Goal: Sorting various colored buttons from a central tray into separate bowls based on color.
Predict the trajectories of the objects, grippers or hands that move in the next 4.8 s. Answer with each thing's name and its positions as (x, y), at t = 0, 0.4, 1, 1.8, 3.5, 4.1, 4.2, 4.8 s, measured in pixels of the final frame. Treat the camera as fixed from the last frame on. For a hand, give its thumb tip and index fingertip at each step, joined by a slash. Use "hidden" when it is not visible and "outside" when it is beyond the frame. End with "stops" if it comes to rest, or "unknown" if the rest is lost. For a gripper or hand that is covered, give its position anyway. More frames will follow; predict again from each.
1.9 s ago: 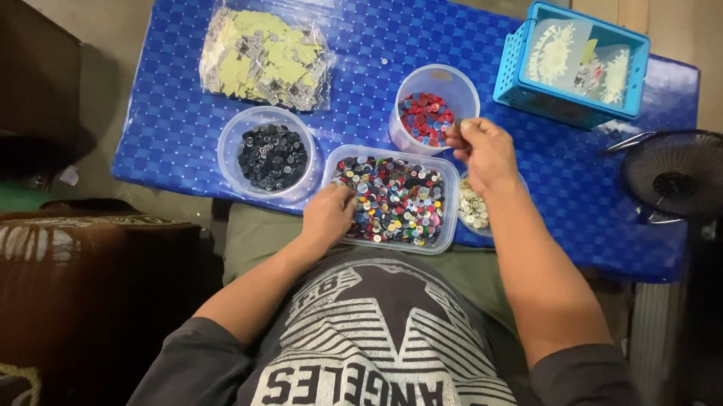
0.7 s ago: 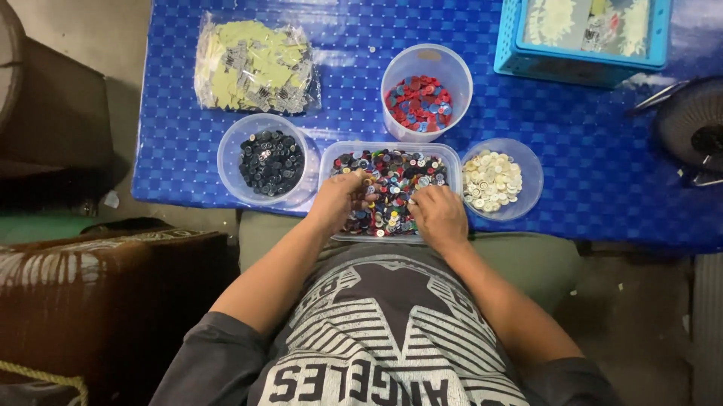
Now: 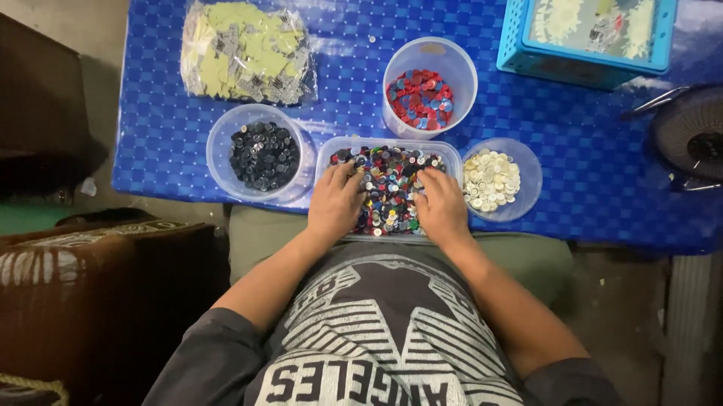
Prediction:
left hand: (362, 193)/(362, 173) (381, 191)/(371, 163) (354, 189)/(351, 177) (375, 175)/(378, 172) unknown
right hand: (415, 193)/(417, 175) (404, 192)/(404, 168) (437, 211)/(442, 183) (417, 200)/(408, 183) (425, 191)/(421, 182) (414, 191)/(420, 189) (414, 192)/(420, 192) (438, 189)/(435, 189)

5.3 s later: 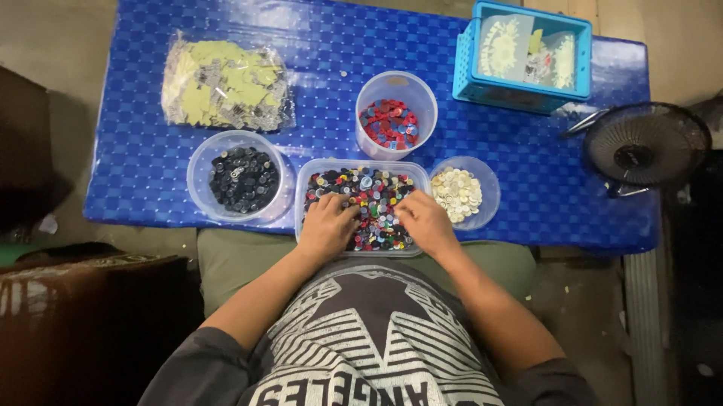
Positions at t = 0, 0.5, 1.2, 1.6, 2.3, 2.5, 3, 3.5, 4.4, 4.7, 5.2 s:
white button: hidden hidden hidden (386, 204) (384, 218) (389, 214) (392, 214) (389, 221) (414, 205) (423, 200) hidden
left hand: (355, 220)/(357, 210) (382, 225)/(381, 206) (354, 214)/(353, 196) (354, 215)/(353, 195) (351, 209)/(349, 204) (351, 211)/(350, 201) (351, 223)/(350, 214) (349, 227)/(348, 218) (354, 224)/(354, 213) (355, 220)/(354, 206) (366, 225)/(365, 217)
right hand: (400, 209)/(398, 210) (426, 198)/(422, 190) (387, 195)/(385, 185) (386, 209)/(381, 203) (388, 220)/(382, 214) (391, 219)/(385, 212) (394, 217)/(389, 206) (388, 224)/(389, 211) (385, 205)/(389, 202) (433, 207)/(426, 201) (409, 215)/(405, 206)

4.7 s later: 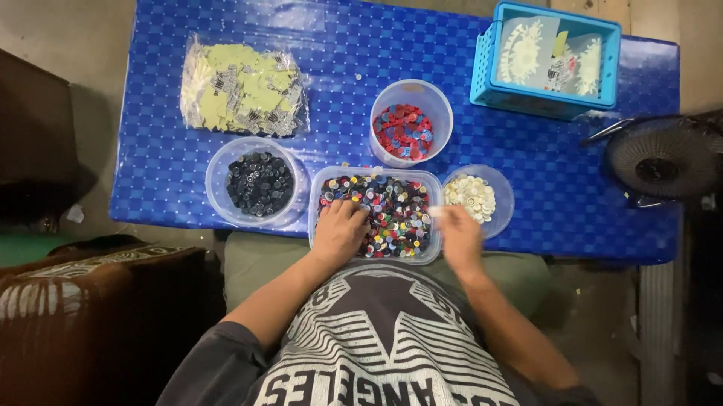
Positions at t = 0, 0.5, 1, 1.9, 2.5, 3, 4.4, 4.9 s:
left hand: (366, 228)/(366, 215) (378, 232)/(377, 224) (360, 225)/(361, 212) (376, 220)/(378, 198) (369, 209)/(361, 208) (366, 215)/(368, 204) (353, 230)/(350, 220) (359, 220)/(355, 217)
right hand: (444, 219)/(438, 212) (421, 225)/(417, 217) (399, 208)/(403, 204) (472, 221)/(474, 207) (394, 209)/(392, 205) (414, 219)/(409, 204) (390, 249)/(388, 221) (409, 217)/(399, 213)

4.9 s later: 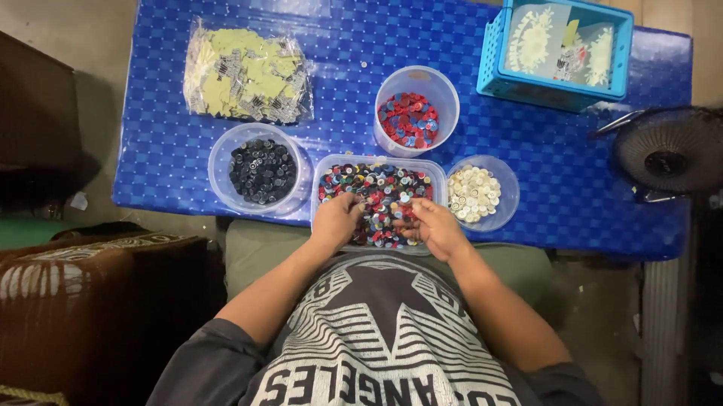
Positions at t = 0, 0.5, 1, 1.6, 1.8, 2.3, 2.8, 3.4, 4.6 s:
left hand: (363, 207)/(359, 205) (378, 210)/(379, 200) (386, 216)/(386, 205) (366, 211)/(363, 210) (367, 215)/(365, 209) (359, 215)/(361, 207) (359, 212)/(364, 202) (372, 198)/(371, 184) (393, 216)/(390, 209)
right hand: (414, 205)/(403, 201) (415, 205)/(398, 197) (418, 200)/(395, 197) (396, 228)/(397, 220) (398, 222)/(397, 219) (402, 217)/(402, 211) (411, 213)/(408, 206) (408, 213)/(407, 199) (400, 214)/(398, 211)

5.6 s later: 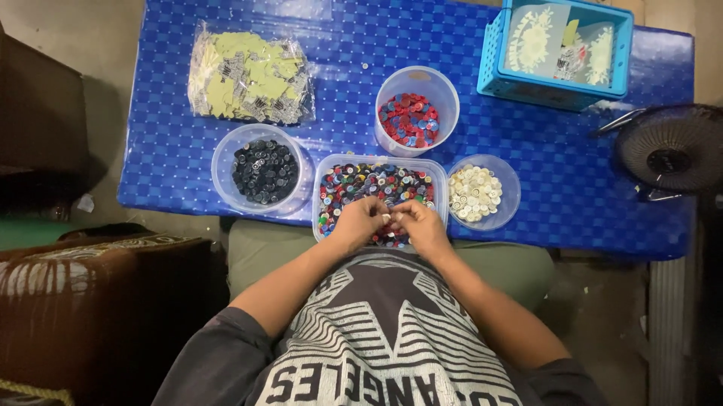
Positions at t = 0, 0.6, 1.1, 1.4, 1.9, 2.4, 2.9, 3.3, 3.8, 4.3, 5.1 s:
white button: (386, 218) (434, 196) hidden hidden hidden hidden hidden hidden hidden hidden hidden
left hand: (387, 220)/(387, 213) (358, 201)/(357, 194) (340, 194)/(341, 194) (344, 203)/(343, 204) (360, 226)/(358, 219) (352, 194)/(352, 186) (351, 221)/(352, 211) (361, 216)/(356, 209) (359, 213)/(365, 199) (356, 199)/(363, 196) (339, 200)/(341, 196)
right hand: (397, 216)/(392, 208) (436, 205)/(438, 201) (441, 212)/(439, 204) (409, 220)/(406, 215) (402, 224)/(405, 216) (403, 225)/(406, 217) (401, 225)/(406, 218) (403, 223)/(408, 218) (401, 227)/(407, 220) (401, 226)/(407, 219) (415, 215)/(412, 207)

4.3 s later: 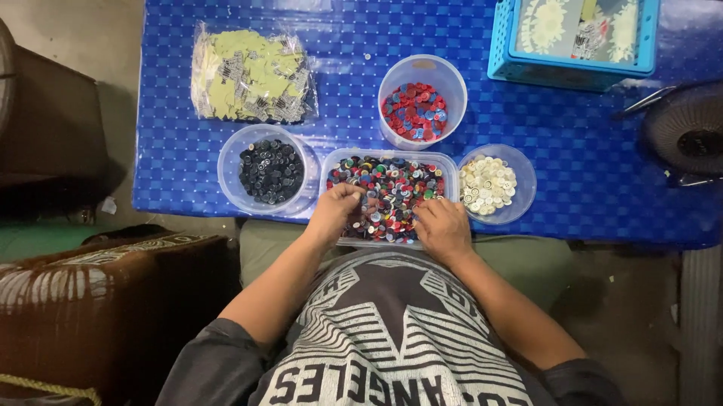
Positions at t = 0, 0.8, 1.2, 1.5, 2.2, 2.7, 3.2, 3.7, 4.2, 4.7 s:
left hand: (362, 194)/(369, 191) (346, 194)/(348, 190) (357, 199)/(355, 200) (359, 200)/(360, 202) (366, 208)/(365, 202) (359, 209)/(367, 194) (362, 206)/(364, 190) (315, 190)/(312, 174) (358, 214)/(358, 200) (359, 215)/(359, 199)
right hand: (410, 219)/(416, 212) (424, 207)/(420, 200) (422, 207)/(420, 200) (421, 208)/(421, 200) (422, 209)/(422, 201) (420, 211)/(422, 202) (422, 211)/(422, 202) (425, 205)/(425, 196) (397, 196)/(389, 177) (423, 212)/(417, 193)

